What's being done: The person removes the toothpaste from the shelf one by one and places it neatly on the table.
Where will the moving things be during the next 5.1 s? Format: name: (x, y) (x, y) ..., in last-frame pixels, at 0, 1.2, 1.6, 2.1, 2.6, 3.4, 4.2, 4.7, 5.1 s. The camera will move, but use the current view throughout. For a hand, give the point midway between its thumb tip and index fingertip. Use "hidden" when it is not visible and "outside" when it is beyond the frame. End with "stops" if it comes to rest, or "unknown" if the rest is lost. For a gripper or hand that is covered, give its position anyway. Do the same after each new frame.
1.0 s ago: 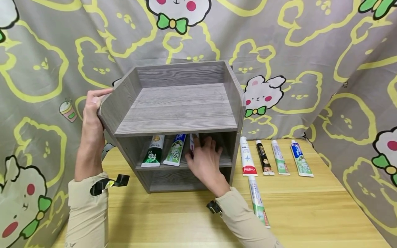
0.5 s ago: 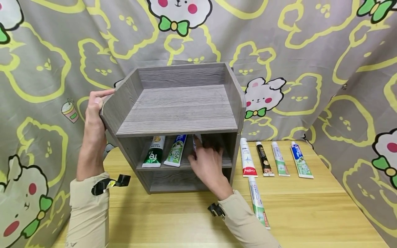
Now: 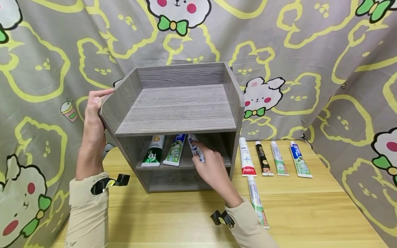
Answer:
white and blue toothpaste tube: (196, 149) (199, 169) (207, 177) (217, 184) (230, 188) (253, 193) (272, 197) (276, 201) (276, 201)
right hand: (193, 149) (199, 172) (207, 177) (218, 187) (232, 192) (256, 196) (273, 197) (277, 201) (278, 202)

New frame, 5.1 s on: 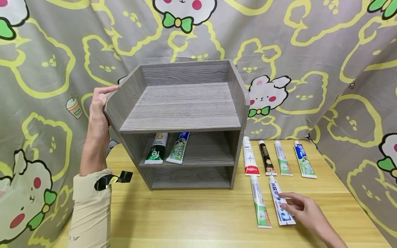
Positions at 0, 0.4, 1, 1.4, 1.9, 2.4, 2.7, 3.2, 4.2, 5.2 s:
right hand: (282, 202) (281, 204) (284, 204) (282, 202) (268, 201) (245, 197) (231, 189) (207, 174) (183, 146) (174, 140)

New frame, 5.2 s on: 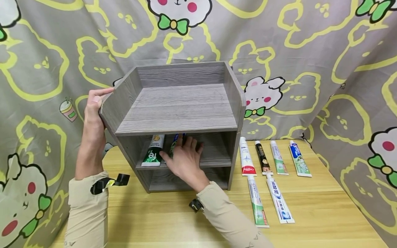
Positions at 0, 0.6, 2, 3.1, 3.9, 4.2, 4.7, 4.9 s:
blue and green Crest toothpaste tube: (175, 145) (174, 145) (184, 154) (192, 167) (215, 175) (223, 176) (243, 175) (252, 177)
right hand: (171, 142) (173, 143) (178, 154) (189, 172) (213, 183) (223, 184) (244, 184) (253, 184)

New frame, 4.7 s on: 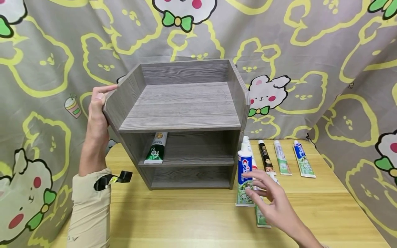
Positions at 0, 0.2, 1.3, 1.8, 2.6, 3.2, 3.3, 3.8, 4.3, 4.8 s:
blue and green Crest toothpaste tube: (245, 175) (254, 177) (289, 185) (296, 193) (296, 198) (299, 200) stops
right hand: (246, 184) (255, 184) (291, 185) (297, 191) (297, 194) (302, 196) (302, 196) (296, 190) (265, 188) (230, 186)

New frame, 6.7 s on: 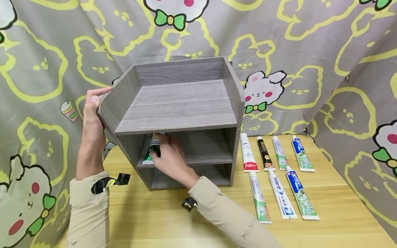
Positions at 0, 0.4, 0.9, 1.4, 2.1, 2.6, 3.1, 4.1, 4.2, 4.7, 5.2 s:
white and dark green toothpaste tube: (154, 147) (151, 147) (153, 143) (159, 143) (165, 148) (171, 154) (175, 162) (198, 173) (201, 174) (219, 180) (238, 184)
right hand: (152, 142) (149, 142) (149, 141) (153, 142) (161, 144) (170, 148) (176, 160) (199, 175) (202, 176) (220, 183) (241, 188)

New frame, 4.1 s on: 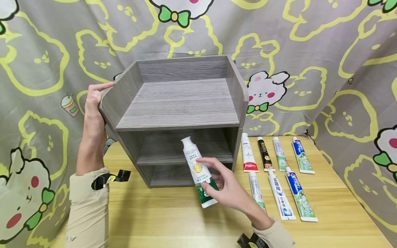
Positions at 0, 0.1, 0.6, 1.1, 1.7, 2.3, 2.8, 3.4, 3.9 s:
white and dark green toothpaste tube: (199, 172) (202, 172) (220, 179) (239, 184) (261, 187) (278, 187) (297, 187) (314, 191) (317, 195)
right hand: (199, 174) (202, 175) (221, 182) (241, 187) (264, 191) (282, 188) (302, 185) (320, 188) (324, 191)

